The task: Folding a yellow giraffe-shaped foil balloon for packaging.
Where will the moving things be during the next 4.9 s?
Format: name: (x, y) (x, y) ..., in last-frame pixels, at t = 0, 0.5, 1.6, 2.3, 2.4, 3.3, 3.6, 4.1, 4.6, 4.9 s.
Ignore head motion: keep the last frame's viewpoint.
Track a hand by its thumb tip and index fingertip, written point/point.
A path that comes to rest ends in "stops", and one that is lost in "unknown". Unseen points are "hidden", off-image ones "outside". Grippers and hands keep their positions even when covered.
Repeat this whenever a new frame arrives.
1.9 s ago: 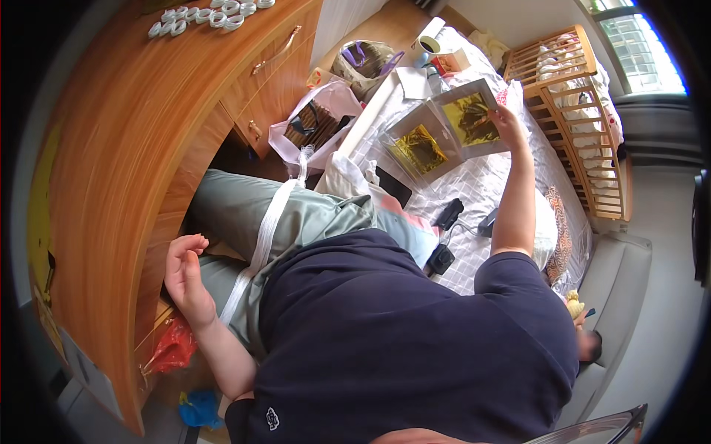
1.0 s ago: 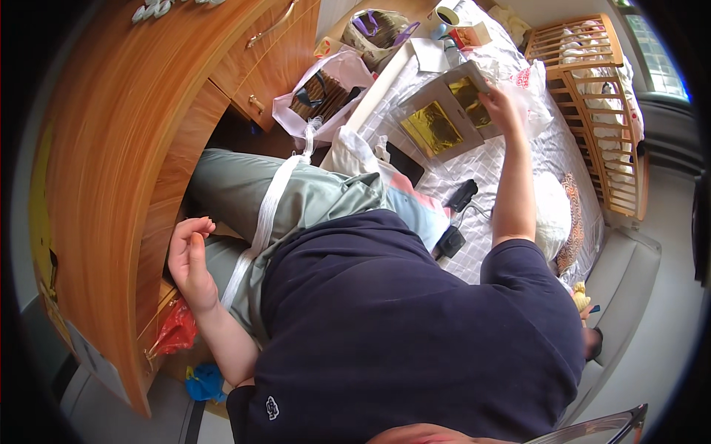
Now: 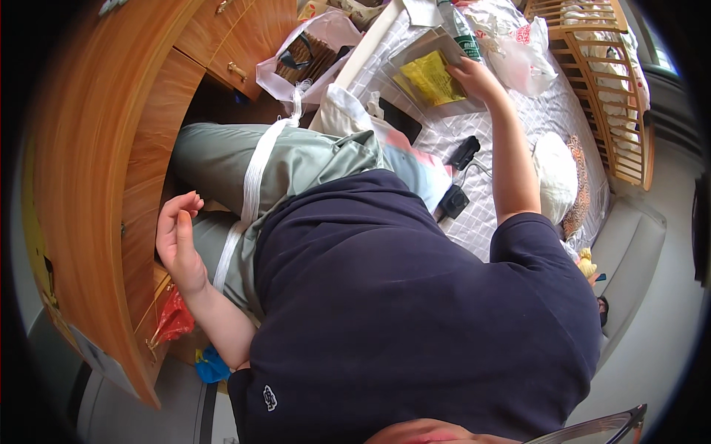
crumpled silvery plastic scrap: hidden hidden (363, 101) (174, 333) (178, 342) (175, 303) (167, 332) hidden hidden hidden
red plastic bag: (174, 317) (174, 317) (174, 317) (174, 317) (174, 317) (189, 320) (186, 332) (192, 339) (191, 337) (191, 330)
left hand: (181, 212)/(191, 196) (182, 207)/(191, 191) (179, 240)/(185, 225) (191, 334)/(192, 351) (190, 328)/(192, 347) (191, 310)/(195, 311) (196, 309)/(199, 310) (198, 309)/(201, 312) (197, 328)/(199, 330) (199, 324)/(201, 325)
right hand: (449, 68)/(453, 62) (408, 165)/(404, 157) (368, 115)/(369, 114) (180, 327)/(178, 323) (180, 336)/(179, 332) (175, 309)/(171, 303) (163, 340)/(165, 333) (138, 345)/(149, 338) (162, 333)/(172, 330) (189, 325)/(189, 318)

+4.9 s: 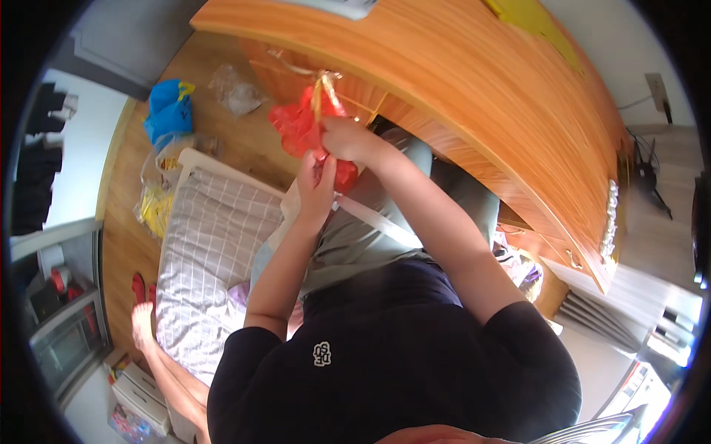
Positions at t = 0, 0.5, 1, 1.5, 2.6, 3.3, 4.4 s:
red plastic bag: (308, 131) (324, 120) (316, 129) (312, 127) (331, 127) (428, 139) (428, 139)
large yellow foil balloon with legs: (533, 24) (533, 24) (533, 24) (533, 24) (533, 24) outside (585, 121)
left hand: (329, 157)/(326, 158) (338, 158)/(336, 159) (334, 159)/(332, 162) (333, 159)/(330, 160) (340, 165)/(329, 159) (526, 46)/(532, 29) (548, 128)/(553, 99)
right hand: (317, 132)/(316, 129) (317, 122)/(318, 120) (334, 121)/(321, 108) (335, 125)/(339, 114) (370, 168)/(369, 153) (565, 51)/(566, 47) (560, 213)/(577, 196)

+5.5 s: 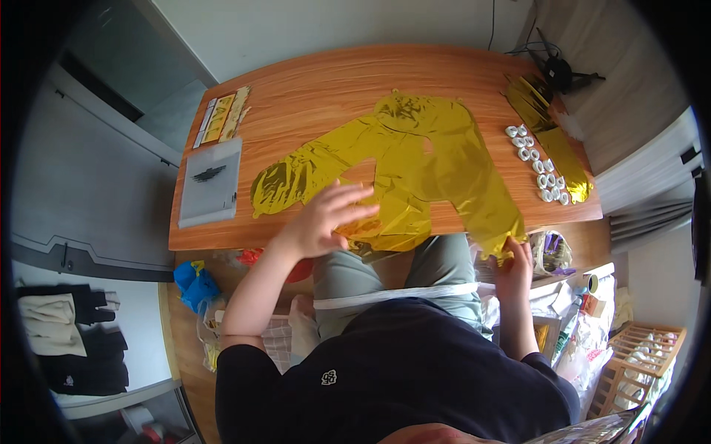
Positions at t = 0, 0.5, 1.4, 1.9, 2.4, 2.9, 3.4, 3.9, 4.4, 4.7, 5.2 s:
large yellow foil balloon with legs: (394, 166) (398, 158) (402, 140) (391, 141) (387, 143) (388, 146) (387, 144) (384, 143) (387, 137) stops
left hand: (354, 253)/(381, 207) (373, 188)/(371, 147) (399, 154)/(384, 129) (345, 156)/(334, 128) unknown
right hand: (508, 245)/(509, 234) (563, 110)/(558, 93) (428, 249)/(417, 226) (398, 248)/(392, 223) (406, 210)/(407, 181) (397, 213)/(402, 185) (393, 211)/(398, 183) (392, 210)/(397, 182) (450, 195)/(453, 175) (582, 186)/(585, 181) (578, 197)/(581, 188)

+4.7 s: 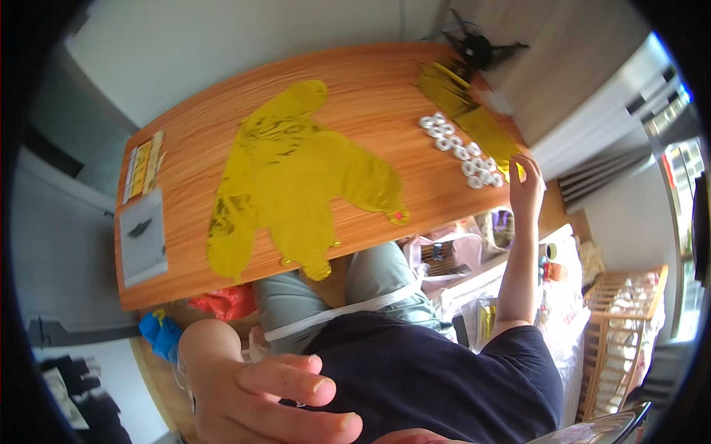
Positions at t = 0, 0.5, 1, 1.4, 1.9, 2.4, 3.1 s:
long yellow foil balloon: (489, 135) (506, 144) (518, 151) (517, 158) (515, 158) (519, 157) (515, 161)
left hand: (224, 428)/(246, 424) (537, 215)/(548, 194) (506, 160)/(506, 150) (503, 148)/(499, 144) (500, 151)/(497, 145) (502, 153)/(501, 147) (502, 146)/(499, 140)
right hand: (520, 166)/(522, 160) (519, 177)/(521, 167) (515, 164)/(517, 163) (526, 161)/(526, 158) (521, 164)/(522, 160) (521, 158)/(522, 157) (517, 156)/(518, 145)

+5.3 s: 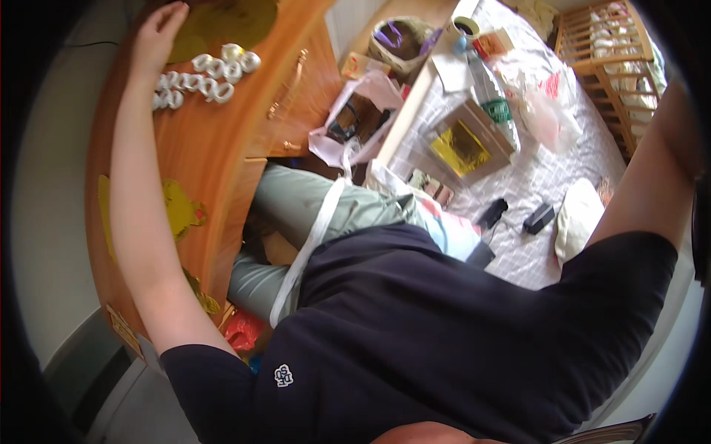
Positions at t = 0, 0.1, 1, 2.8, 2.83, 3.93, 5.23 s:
large yellow foil balloon with legs: (178, 211) (178, 211) (178, 211) (178, 211) (178, 211) (156, 308) (158, 313)
long yellow foil balloon: (222, 24) (246, 22) (338, 38) (144, 248) (143, 241) (163, 236) (165, 244)
left hand: (194, 4)/(187, 0) outside (292, 65)/(375, 103) (98, 277)/(97, 258) (97, 265)/(94, 250) (147, 242)/(122, 231) (148, 260)/(122, 246)

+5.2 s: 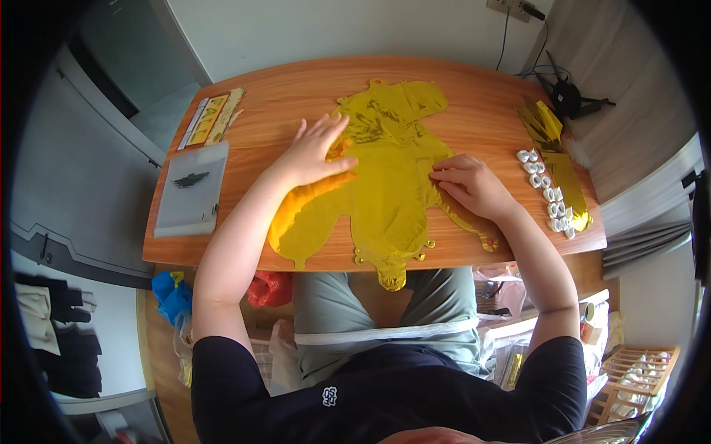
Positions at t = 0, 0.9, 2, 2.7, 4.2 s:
long yellow foil balloon: (389, 186) (390, 193) (391, 190) (403, 183) (392, 186)
left hand: (357, 162)/(346, 118) (358, 179)/(351, 130) (361, 181)/(354, 131) (368, 178)/(360, 130) (362, 181)/(354, 133)
right hand: (447, 186)/(437, 176) (450, 183)/(439, 175) (450, 184)/(440, 175) (426, 84)/(443, 77) (387, 78)/(388, 69)

